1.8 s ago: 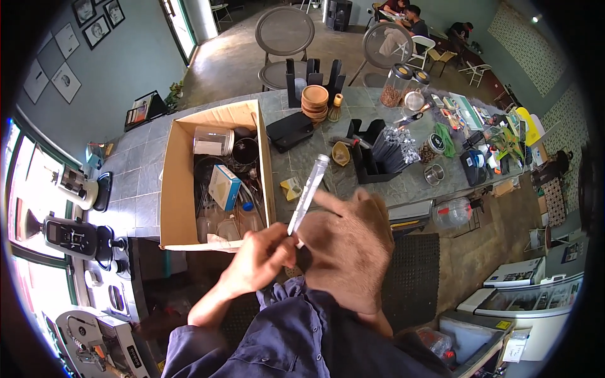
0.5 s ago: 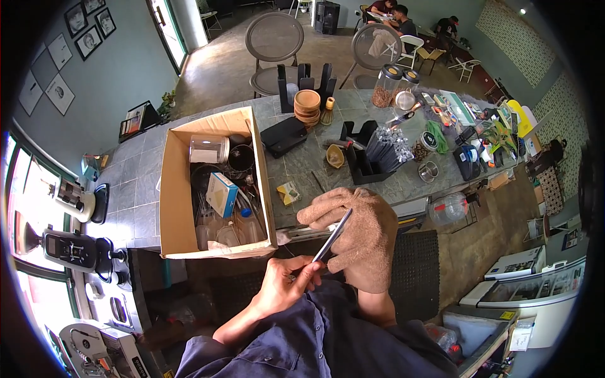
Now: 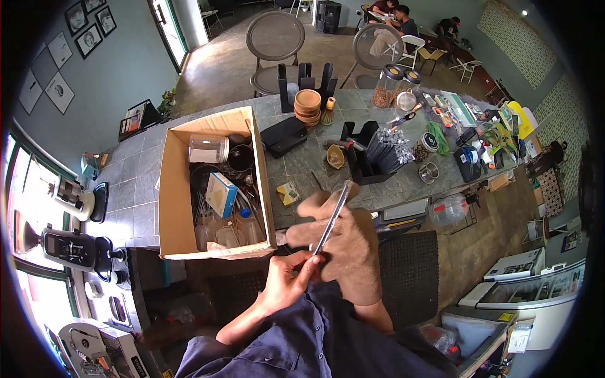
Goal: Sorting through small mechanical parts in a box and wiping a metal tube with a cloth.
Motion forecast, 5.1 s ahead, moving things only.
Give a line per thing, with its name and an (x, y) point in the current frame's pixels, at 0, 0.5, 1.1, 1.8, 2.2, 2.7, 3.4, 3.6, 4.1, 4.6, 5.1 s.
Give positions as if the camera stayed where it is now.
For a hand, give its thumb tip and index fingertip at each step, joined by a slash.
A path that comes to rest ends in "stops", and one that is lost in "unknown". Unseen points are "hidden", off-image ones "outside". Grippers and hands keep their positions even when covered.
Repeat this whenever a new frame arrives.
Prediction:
brown cloth: (348, 246) (343, 259) (386, 253) (420, 223) (420, 216) (383, 229) (345, 259) (342, 260) (347, 265) (332, 261) (344, 261)
wrapped black straw: (332, 223) (313, 228) (360, 194) (382, 161) (379, 165) hidden hidden hidden hidden hidden hidden
left hand: (317, 260)/(322, 261) (318, 228)/(311, 222) (348, 169)/(348, 170) (383, 158)/(382, 152) (379, 166)/(376, 161) (267, 186)/(262, 180) (202, 207)/(201, 206) (206, 206)/(205, 205) (201, 214)/(199, 220) (304, 257)/(303, 251) (313, 257)/(315, 256)
right hand: (318, 251)/(315, 233) (317, 273)/(317, 252) (369, 259)/(375, 250) (402, 220)/(403, 213) (405, 214)/(404, 209) (363, 233)/(358, 234) (315, 256)/(309, 245) (318, 251)/(308, 241) (328, 268)/(324, 251) (302, 266)/(299, 246) (319, 270)/(319, 253)

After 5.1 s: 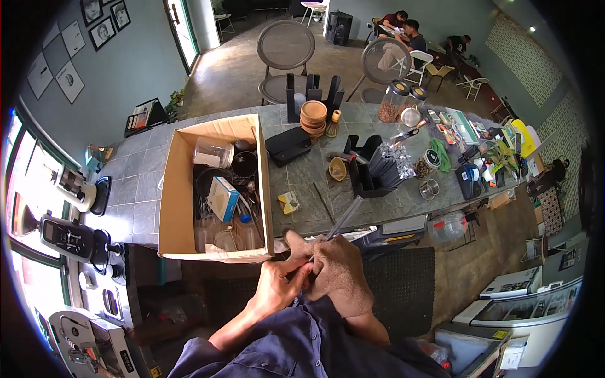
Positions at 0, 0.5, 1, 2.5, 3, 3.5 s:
brown cloth: (338, 272) (361, 252) (345, 257) (394, 243) (379, 238) (358, 248)
wrapped black straw: (337, 227) (332, 245) (332, 234) (384, 180) hidden hidden
left hand: (308, 266)/(310, 266) (309, 277)/(310, 274) (311, 272)/(313, 268) (379, 180)/(381, 176) (313, 201)/(315, 188) (202, 216)/(200, 214)
right hand: (314, 279)/(314, 263) (334, 238)/(336, 237) (329, 259)/(338, 241) (383, 250)/(379, 240) (380, 247)/(371, 244) (346, 268)/(333, 267)

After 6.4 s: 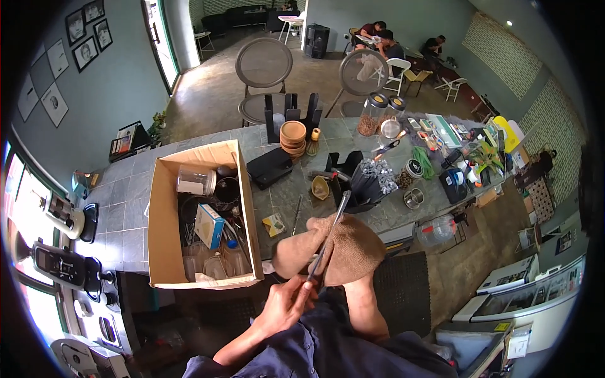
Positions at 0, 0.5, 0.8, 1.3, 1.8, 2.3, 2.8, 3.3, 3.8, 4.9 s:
brown cloth: (338, 249) (347, 264) (385, 249) (400, 233) (383, 239) (347, 267) (326, 286) (318, 289) (322, 289) (302, 279)
wrapped black straw: (328, 238) (319, 241) (343, 210) (365, 191) hidden hidden hidden hidden hidden hidden
left hand: (307, 283)/(309, 283) (322, 235)/(321, 233) (321, 184)/(322, 184) (362, 188)/(361, 181) (355, 203)/(344, 188) (187, 218)/(184, 219) (193, 237)/(191, 237) (191, 229)/(190, 230) (189, 240)/(185, 237) (284, 281)/(282, 273)
right hand: (319, 238)/(323, 226) (324, 271)/(320, 251) (350, 246)/(347, 237) (390, 229)/(383, 219) (376, 233)/(370, 221) (340, 262)/(333, 253) (318, 289)/(313, 286) (306, 291)/(301, 295) (304, 291)/(297, 289) (279, 281)/(276, 264)

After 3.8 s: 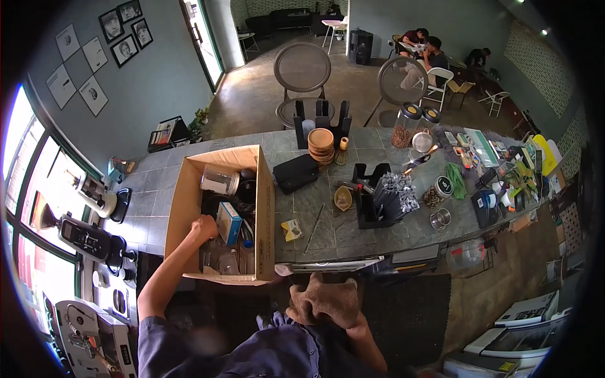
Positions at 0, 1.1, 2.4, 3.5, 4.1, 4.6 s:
brown cloth: (324, 301) (299, 287) (360, 272) (406, 264) (405, 251) (376, 279)
wrapped black straw: hidden (304, 237) (338, 249) (396, 207) hidden hidden
left hand: (213, 232)/(210, 229) (282, 285)/(283, 278) (327, 279)/(320, 266) (390, 199)/(391, 190) (389, 211)/(389, 200) (266, 215)/(262, 202)
right hand: (307, 299)/(300, 296) (278, 284)/(278, 268) (330, 263)/(330, 255) (399, 256)/(397, 264) (433, 263)/(395, 264) (375, 278)/(381, 268)

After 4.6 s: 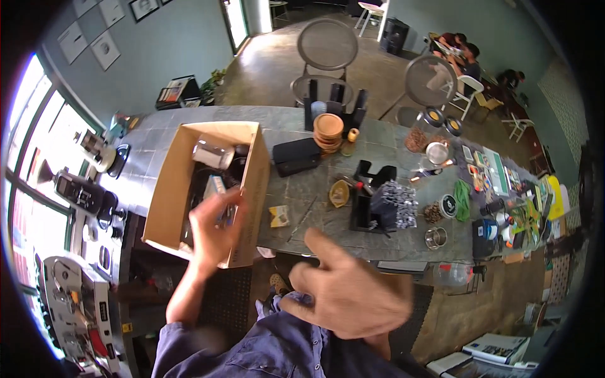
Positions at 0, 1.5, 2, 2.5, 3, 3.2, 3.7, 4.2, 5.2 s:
brown cloth: (350, 293) (263, 293) (264, 298) (286, 276) (303, 258) (299, 267) (321, 290) (366, 295) (382, 291)
wrapped black straw: hidden (263, 238) (275, 230) (270, 253) (272, 259) (279, 251) (286, 249) (349, 235) hidden
left hand: (245, 205)/(243, 191) (239, 280)/(238, 270) (244, 274)/(245, 273) (246, 288)/(242, 287) (245, 292)/(242, 291) (254, 288)/(253, 287) (285, 259)/(283, 250) (351, 227)/(349, 225) (351, 228)/(349, 212)
right hand: (349, 293)/(358, 284) (246, 268)/(247, 252) (239, 274)/(240, 258) (266, 258)/(265, 238) (281, 251)/(285, 240) (285, 248)/(293, 241) (308, 275)/(315, 266) (339, 279)/(346, 270) (349, 284)/(341, 269)

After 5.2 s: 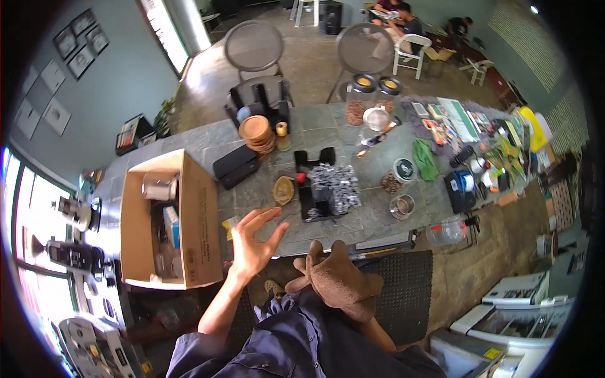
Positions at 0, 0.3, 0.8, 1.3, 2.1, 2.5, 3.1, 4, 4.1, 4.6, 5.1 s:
brown cloth: (340, 281) (296, 287) (258, 306) (245, 316) (248, 313) (227, 304) (246, 304) (248, 288) (254, 281) (248, 289) (265, 289)
pair of wrapped black straws: hidden hidden hidden hidden hidden (160, 243) (218, 248) (226, 263) (225, 269) (222, 251) (246, 251)
left hand: (281, 225)/(275, 210) (168, 210)/(167, 208) (177, 233)/(177, 228) (178, 231)/(179, 226) (152, 257)/(152, 260) (163, 286)/(162, 286) (210, 292)/(211, 287) (216, 299)/(220, 299) (216, 303)/(221, 304) (211, 291)/(219, 292) (230, 288)/(237, 287)
right hand: (304, 280)/(288, 267) (275, 288)/(253, 291) (239, 310)/(223, 312) (222, 315)/(207, 295) (228, 315)/(212, 297) (211, 305)/(202, 289) (210, 289)/(211, 282) (213, 283)/(211, 275) (217, 278)/(216, 270) (210, 288)/(210, 281) (231, 269)/(228, 261)

